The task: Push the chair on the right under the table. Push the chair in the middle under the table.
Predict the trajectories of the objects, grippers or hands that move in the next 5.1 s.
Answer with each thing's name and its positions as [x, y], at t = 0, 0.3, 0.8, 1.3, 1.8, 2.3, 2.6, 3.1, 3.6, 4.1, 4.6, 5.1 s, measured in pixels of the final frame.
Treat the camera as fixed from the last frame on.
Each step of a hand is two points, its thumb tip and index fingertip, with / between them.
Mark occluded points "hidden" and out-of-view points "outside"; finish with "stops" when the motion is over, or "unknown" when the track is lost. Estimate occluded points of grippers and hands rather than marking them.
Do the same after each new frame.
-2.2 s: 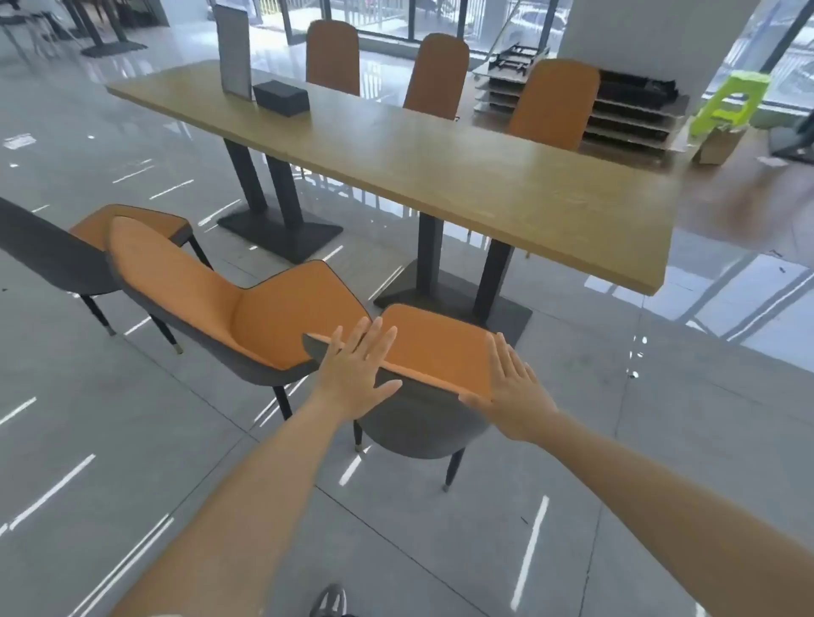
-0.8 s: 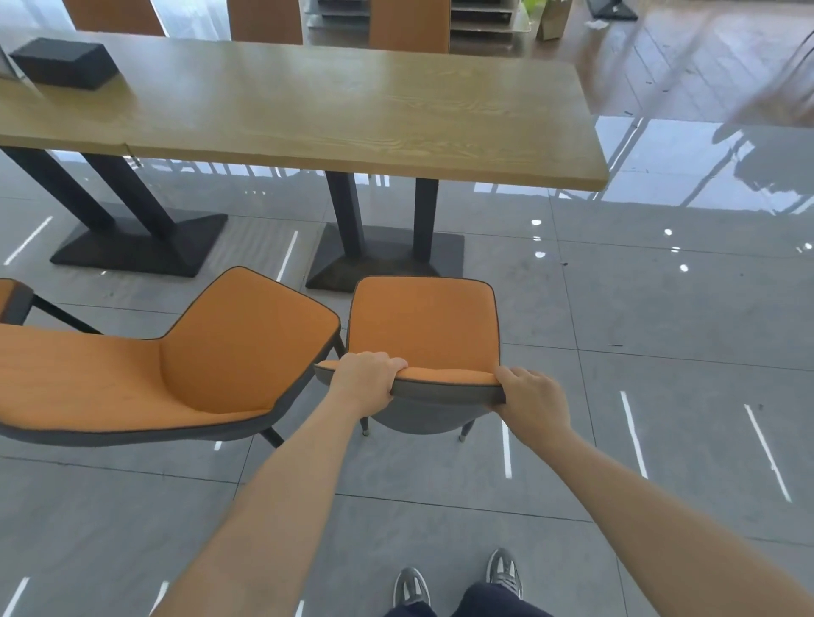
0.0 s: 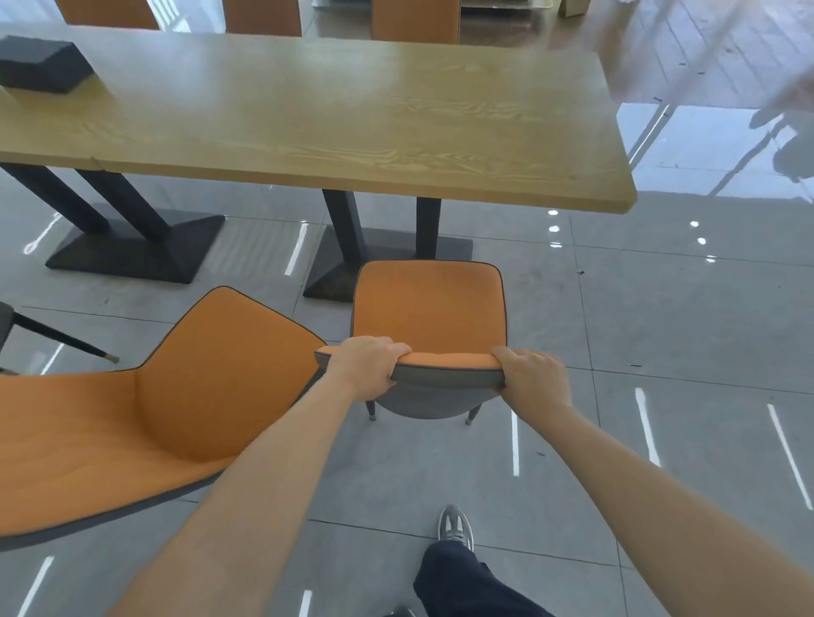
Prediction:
orange and grey chair: [429, 343] [432, 318] [429, 307] [427, 306] stops
orange and grey chair: [172, 407] [172, 407] [172, 407] [172, 407] [172, 407] [172, 407] [172, 407] [172, 407] [182, 395] [208, 388] [255, 353] [274, 331]
left hand: [396, 371]/[409, 351] [395, 335]/[409, 319] [382, 315]/[390, 297] [382, 319]/[369, 278] [305, 309]/[284, 260] [113, 298]/[102, 243] outside outside outside outside [8, 401]/[16, 389] [62, 357]/[69, 346]
right hand: [505, 372]/[500, 363] [506, 358]/[502, 347] [475, 323]/[482, 316] [462, 327]/[475, 307] [385, 305]/[402, 243] [175, 298]/[213, 238] [24, 358]/[68, 291] outside outside outside [97, 413]/[99, 391] [146, 357]/[142, 341]

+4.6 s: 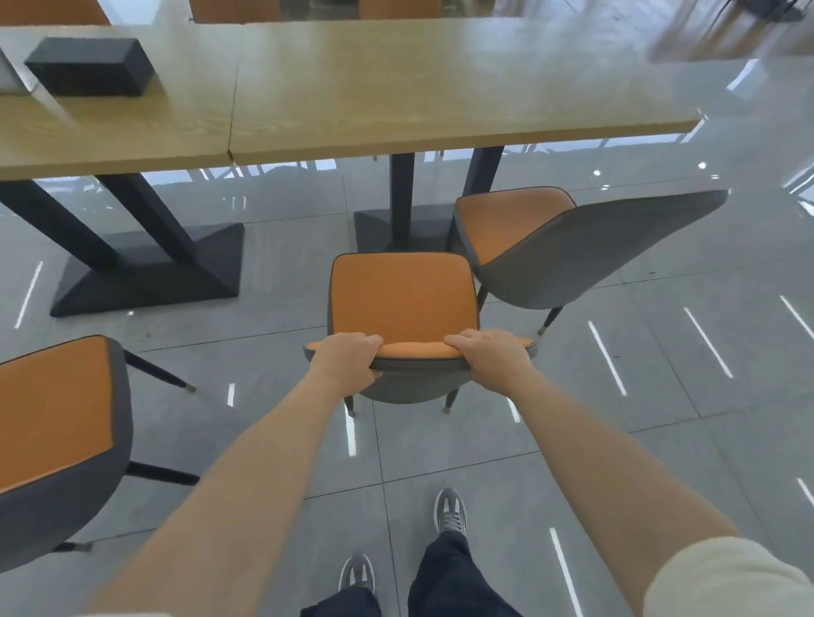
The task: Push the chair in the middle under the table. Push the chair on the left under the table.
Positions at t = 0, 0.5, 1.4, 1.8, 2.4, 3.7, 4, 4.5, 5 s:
orange and grey chair: [404, 328] [403, 306] [387, 270] [386, 269] [387, 262] stops
orange and grey chair: [61, 445] [61, 445] [61, 445] [61, 445] [61, 445] [61, 445] [61, 445] [61, 445] [7, 460]
left hand: [379, 362]/[371, 354] [389, 321]/[382, 313] [360, 252]/[366, 238] [367, 258]/[358, 233] [217, 290]/[188, 245] outside outside outside outside
right hand: [469, 351]/[446, 338] [473, 302]/[448, 294] [435, 242]/[416, 237] [431, 246]/[414, 236] [276, 271]/[284, 217] outside outside outside outside

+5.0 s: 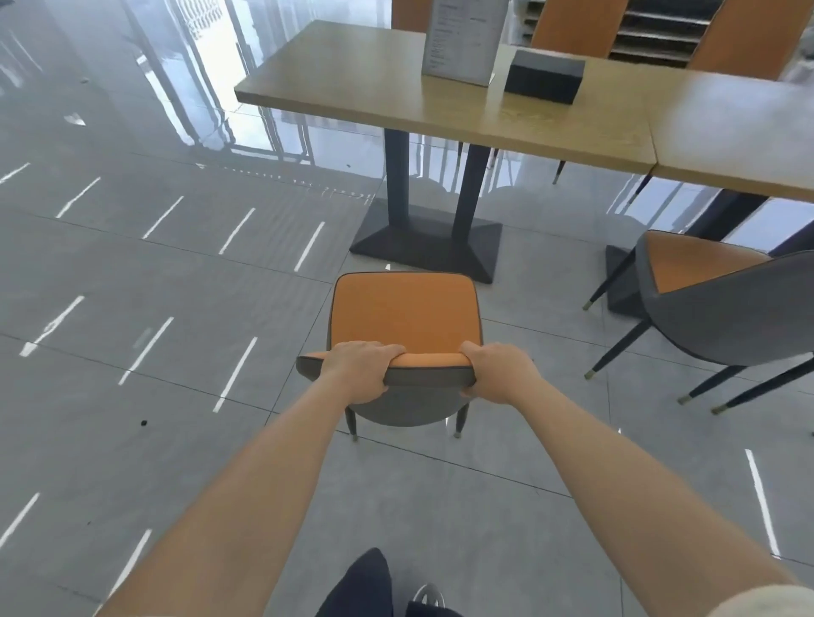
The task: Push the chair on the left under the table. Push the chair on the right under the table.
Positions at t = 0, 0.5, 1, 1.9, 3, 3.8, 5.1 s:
orange and grey chair: [407, 350] [401, 315] [394, 274] [399, 206] [363, 181] stops
left hand: [391, 374]/[409, 347] [374, 307]/[393, 289] [355, 243]/[377, 232] [363, 168]/[382, 162] [224, 87]/[222, 59] [181, 0]/outside outside
right hand: [464, 383]/[472, 362] [436, 323]/[447, 308] [411, 260]/[418, 249] [410, 183]/[417, 178] [253, 86]/[270, 65] [211, 7]/outside outside

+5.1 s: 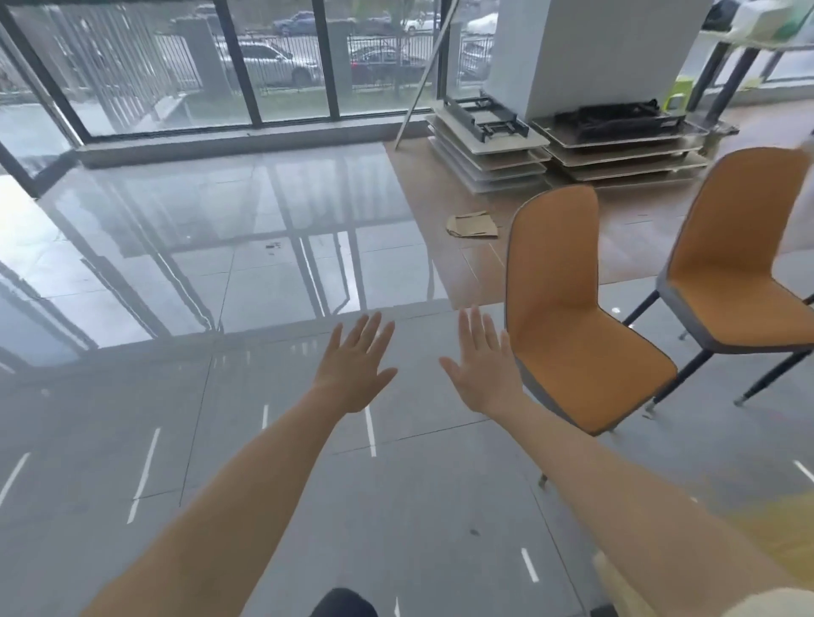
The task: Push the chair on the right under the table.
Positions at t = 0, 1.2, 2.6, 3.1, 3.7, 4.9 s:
orange and grey chair: [575, 318] [575, 318] [571, 309] [595, 325] [636, 368] [682, 424]
left hand: [396, 361]/[388, 313] [592, 155]/[616, 139] [554, 209]/[566, 218] [590, 219]/[603, 229] [633, 249]/[647, 261] [688, 288]/[718, 307]
right hand: [442, 352]/[465, 306] [603, 160]/[637, 151] [531, 215]/[537, 226] [563, 226]/[563, 230] [599, 262]/[604, 270] [656, 299]/[661, 307]

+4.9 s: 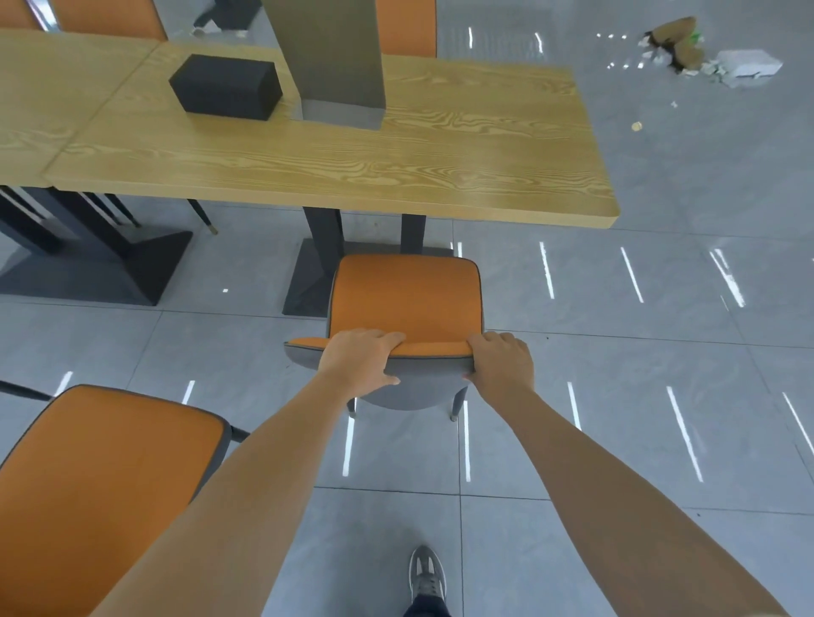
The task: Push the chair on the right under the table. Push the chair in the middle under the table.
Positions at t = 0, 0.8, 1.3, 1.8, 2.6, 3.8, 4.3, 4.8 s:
orange and grey chair: [95, 502] [95, 502] [95, 502] [95, 502] [95, 502] [62, 516] [113, 447] [171, 372]
left hand: [404, 369]/[405, 323] [106, 439]/[63, 381] outside outside outside outside outside outside
right hand: [469, 365]/[473, 350] [175, 411]/[189, 330] outside outside outside outside outside [12, 442]/[19, 410]

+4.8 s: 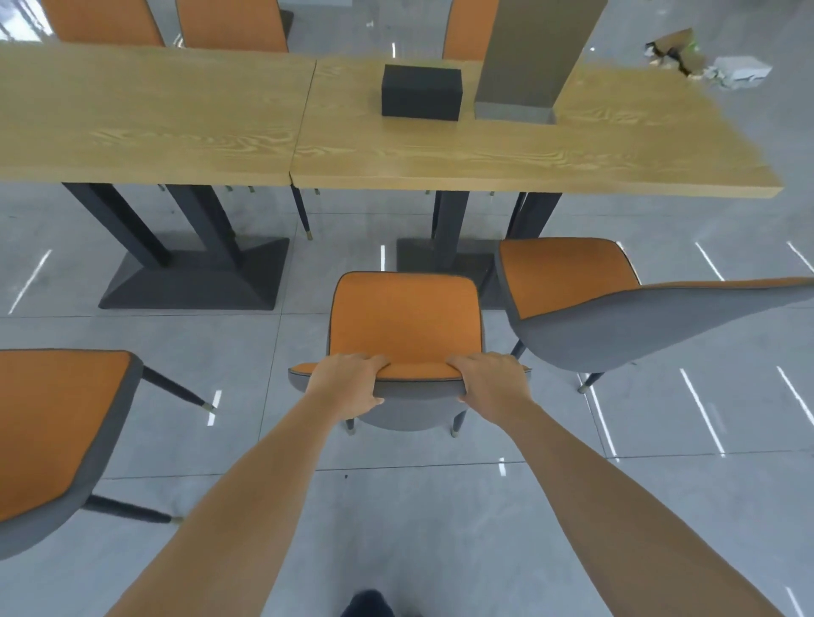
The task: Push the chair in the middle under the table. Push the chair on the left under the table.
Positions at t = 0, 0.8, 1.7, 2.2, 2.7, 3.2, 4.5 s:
orange and grey chair: [407, 350] [408, 291] [413, 297] stops
orange and grey chair: [53, 439] [53, 439] [53, 439] [53, 439] [53, 439] [53, 439] [70, 432]
left hand: [387, 387]/[389, 353] [390, 290]/[393, 264] [378, 281]/[361, 239] [300, 381]/[265, 319] outside outside outside
right hand: [460, 383]/[447, 358] [448, 291]/[437, 265] [429, 281]/[455, 241] [358, 375]/[392, 305] outside/[34, 415] outside outside

